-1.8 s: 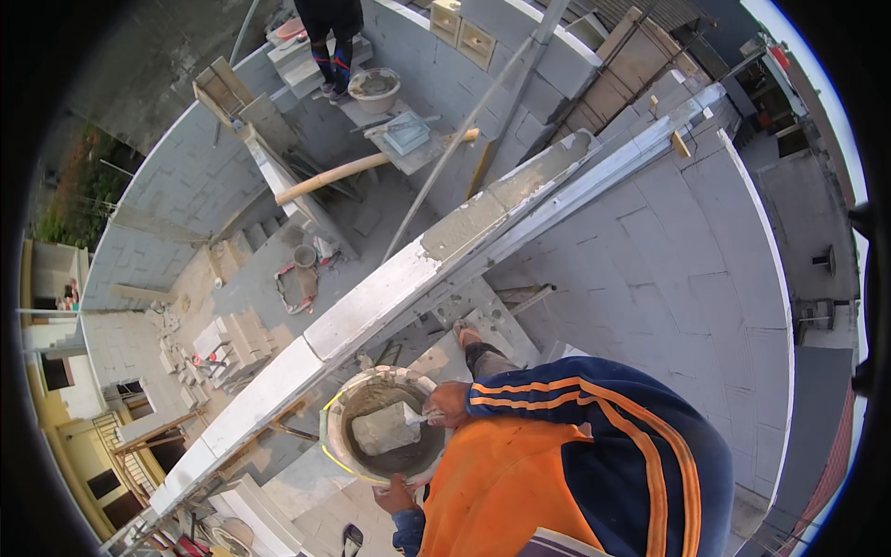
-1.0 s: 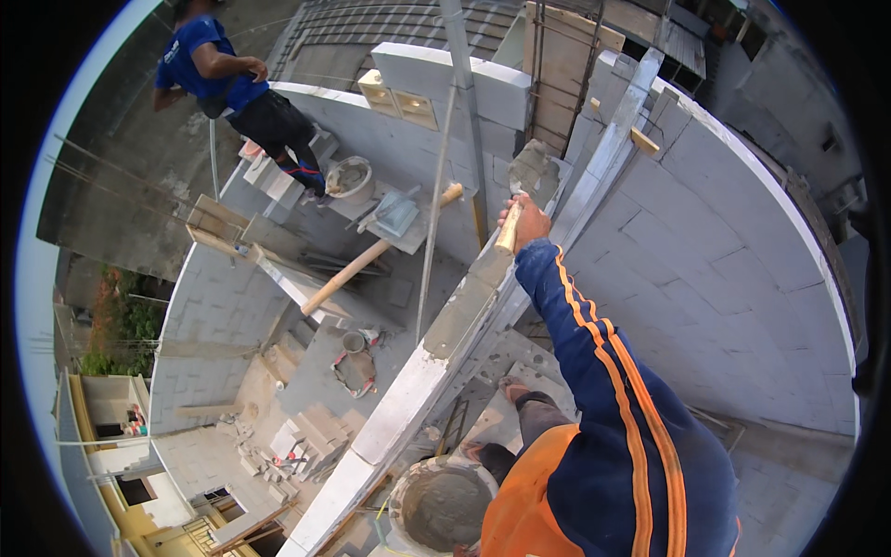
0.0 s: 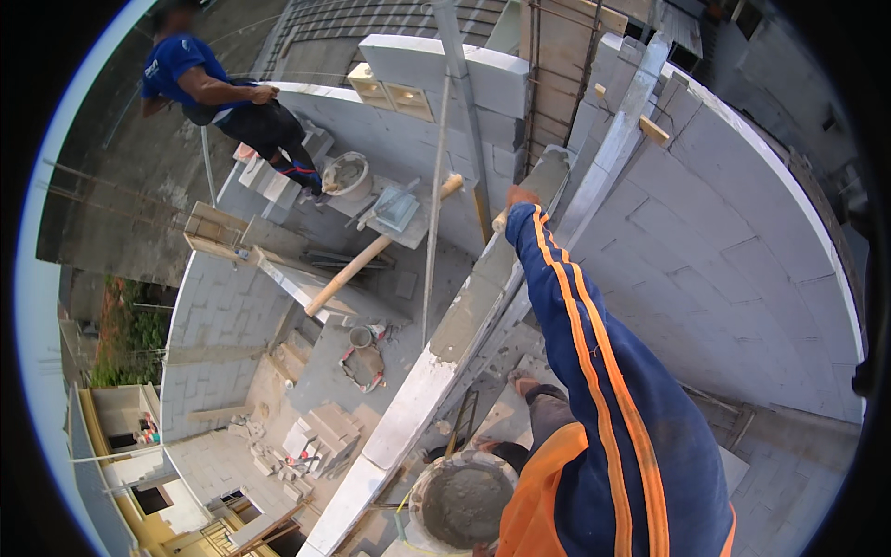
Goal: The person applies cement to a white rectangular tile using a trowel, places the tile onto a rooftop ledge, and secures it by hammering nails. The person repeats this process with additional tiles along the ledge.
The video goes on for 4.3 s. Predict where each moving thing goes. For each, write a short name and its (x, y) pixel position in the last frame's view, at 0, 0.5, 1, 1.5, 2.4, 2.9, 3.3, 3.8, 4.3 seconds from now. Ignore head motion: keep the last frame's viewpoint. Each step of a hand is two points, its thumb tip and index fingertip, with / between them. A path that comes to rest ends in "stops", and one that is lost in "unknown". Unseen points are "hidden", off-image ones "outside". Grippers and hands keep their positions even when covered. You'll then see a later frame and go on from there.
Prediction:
mortar bucket with yellow handle: hidden hidden (445, 499) (490, 459) (529, 394) stops
wooden-handled trowel: (518, 202) (509, 215) (493, 377) (494, 463) (546, 402) stops
right hand: (509, 200)/(512, 200) (478, 236)/(484, 237) (490, 466)/(492, 452) (512, 484)/(518, 476) (525, 498)/(549, 493) (538, 492)/(552, 484) (556, 474)/(566, 463) (587, 466)/(596, 459) (602, 451)/(613, 444)

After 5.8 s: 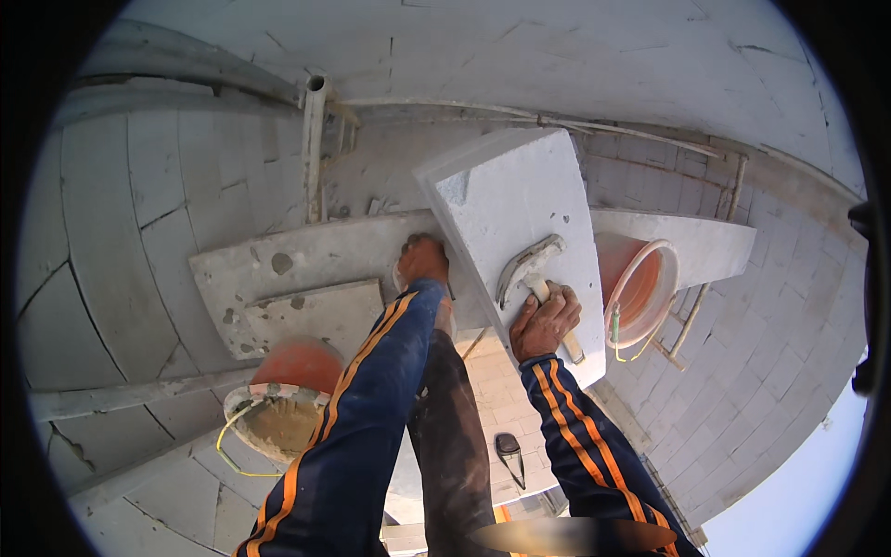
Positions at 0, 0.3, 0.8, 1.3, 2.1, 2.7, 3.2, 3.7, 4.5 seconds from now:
claw hammer: (544, 294) (543, 295) (616, 216) (608, 82) (524, 38) outside (517, 29) (529, 67) (321, 330)
white rectangular block: (522, 244) (522, 244) (522, 244) (522, 244) (522, 244) (522, 244) (540, 273) (542, 275) (533, 270)
long dark nail: hidden (389, 213) (496, 101) (502, 108) (504, 109) (509, 115) (517, 132) stops
left hand: (438, 244)/(425, 244) (368, 186)/(362, 182) (502, 113)/(488, 97) (510, 126)/(501, 118) (516, 127)/(506, 124) (520, 138)/(506, 136) (533, 188)/(494, 157) (535, 202)/(490, 166) (463, 501)/(449, 480)
right hand: (533, 299)/(552, 286) (533, 298)/(549, 286) (614, 251)/(625, 244) (635, 123)/(633, 98) (565, 62)/(540, 30) (553, 54)/(534, 19) (561, 64)/(539, 24) (571, 108)/(549, 63) (366, 351)/(340, 323)

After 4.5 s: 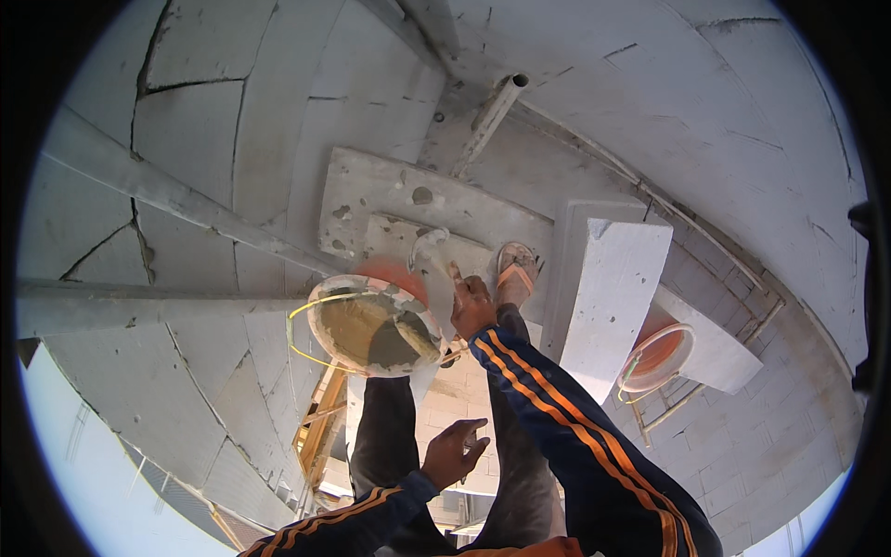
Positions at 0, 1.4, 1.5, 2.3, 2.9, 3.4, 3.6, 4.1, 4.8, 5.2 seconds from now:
claw hammer: (443, 265) (445, 290) (445, 290) hidden hidden hidden hidden hidden hidden hidden
white rectangular block: (608, 299) (591, 298) (593, 298) (746, 421) hidden hidden hidden outside outside hidden
long dark nail: (646, 213) (622, 204) (622, 206) (777, 139) hidden hidden hidden hidden hidden hidden
left hand: (489, 440)/(484, 420) (574, 317)/(553, 307) (572, 316)/(551, 309) (598, 444)/(605, 382) outside outside/(138, 538) outside/(134, 532) (141, 554)/(129, 507) outside outside
right hand: (461, 297)/(455, 267) (637, 302)/(625, 296) (640, 307)/(623, 303) outside/(734, 500) unknown

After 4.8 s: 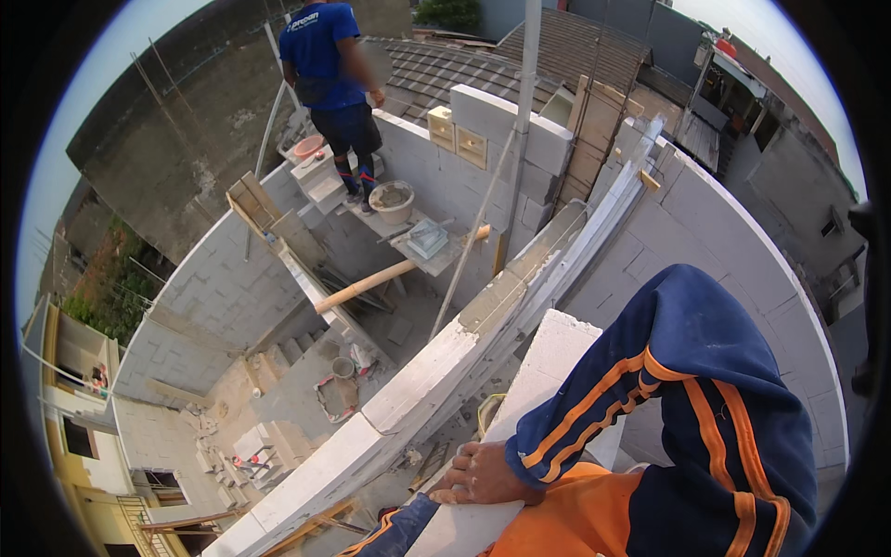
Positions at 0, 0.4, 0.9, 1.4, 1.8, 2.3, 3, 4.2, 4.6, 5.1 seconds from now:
white rectangular block: (518, 425) (544, 403) (449, 418) (416, 377) (455, 254) (520, 215) (545, 211) (553, 218) (551, 220) (539, 244)
left hand: (469, 462)/(476, 446) (475, 546)/(420, 481) (395, 510)/(338, 448) (370, 483)/(300, 411) (421, 335)/(379, 247) (486, 278)/(471, 226) (514, 276)/(497, 235) (540, 262)/(523, 226) (544, 260)/(526, 225) (529, 308)/(506, 276)
right hand: (501, 500)/(433, 494) (544, 480)/(449, 460) (505, 415)/(397, 397) (467, 347)/(353, 339) (502, 236)/(414, 213) (546, 224)/(488, 202) (562, 230)/(510, 212) (579, 226)/(531, 210) (582, 224)/(535, 208) (584, 220)/(538, 205)

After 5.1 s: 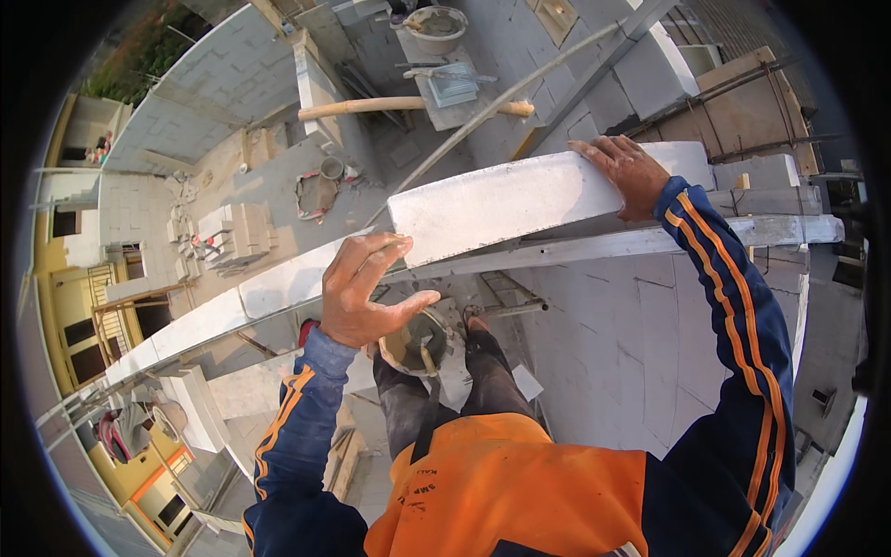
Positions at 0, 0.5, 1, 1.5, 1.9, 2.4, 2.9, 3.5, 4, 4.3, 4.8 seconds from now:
white rectangular block: (536, 198) (536, 199) (538, 199) (526, 206) (524, 208) (526, 206) (552, 192) (538, 199) (550, 193) (563, 188) (566, 187)
left hand: (428, 305)/(412, 247) (430, 268)/(398, 208) (431, 249)/(419, 220) (438, 252)/(421, 217) (442, 251)/(414, 212) (439, 254)/(428, 218) (421, 265)/(406, 230) (423, 264)/(412, 236) (427, 267)/(418, 244) (429, 267)/(418, 247) (421, 267)/(408, 245)
right hand: (625, 214)/(574, 145) (628, 208)/(584, 139) (590, 231)/(586, 147) (590, 228)/(588, 145) (596, 227)/(590, 145) (612, 215)/(592, 145) (590, 175)/(588, 153) (592, 118)/(564, 115) (561, 137)/(558, 126) (550, 140)/(554, 130) (557, 139)/(557, 128)

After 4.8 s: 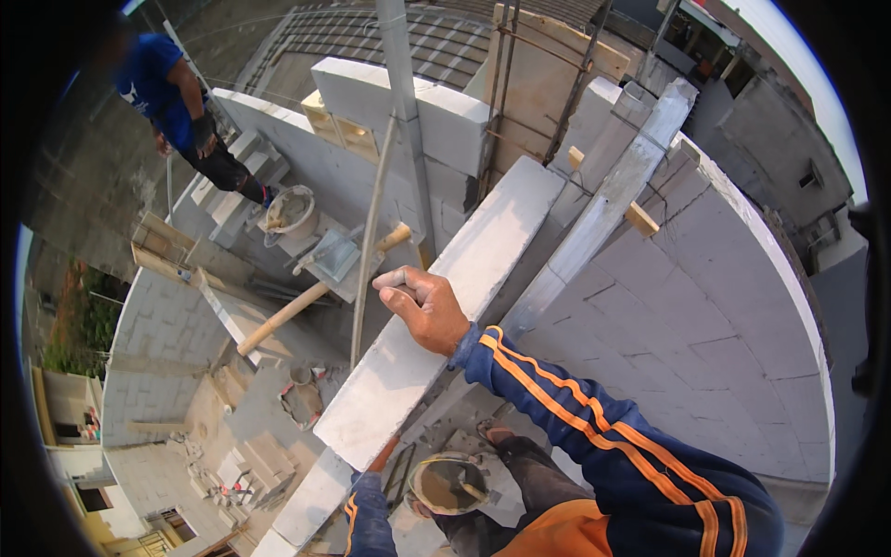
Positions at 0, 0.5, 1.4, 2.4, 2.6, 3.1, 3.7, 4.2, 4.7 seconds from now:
white rectangular block: (439, 315) (429, 325) (415, 323) (421, 332) (440, 308) (460, 302) (419, 349) stops
left hand: (399, 437)/(380, 425) (385, 430)/(378, 421) (349, 462)/(353, 438) (356, 442)/(375, 422) (409, 449)/(367, 433) (426, 414)/(402, 347) (422, 462)/(382, 460) (398, 430)/(371, 422) (400, 427)/(359, 414)
right hand: (383, 303)/(382, 287) (402, 288)/(394, 273) (422, 315)/(420, 288) (401, 312)/(394, 295) (402, 334)/(395, 314) (646, 322)/(641, 304) (467, 395)/(451, 371) (392, 363)/(382, 345) (387, 361)/(380, 345)

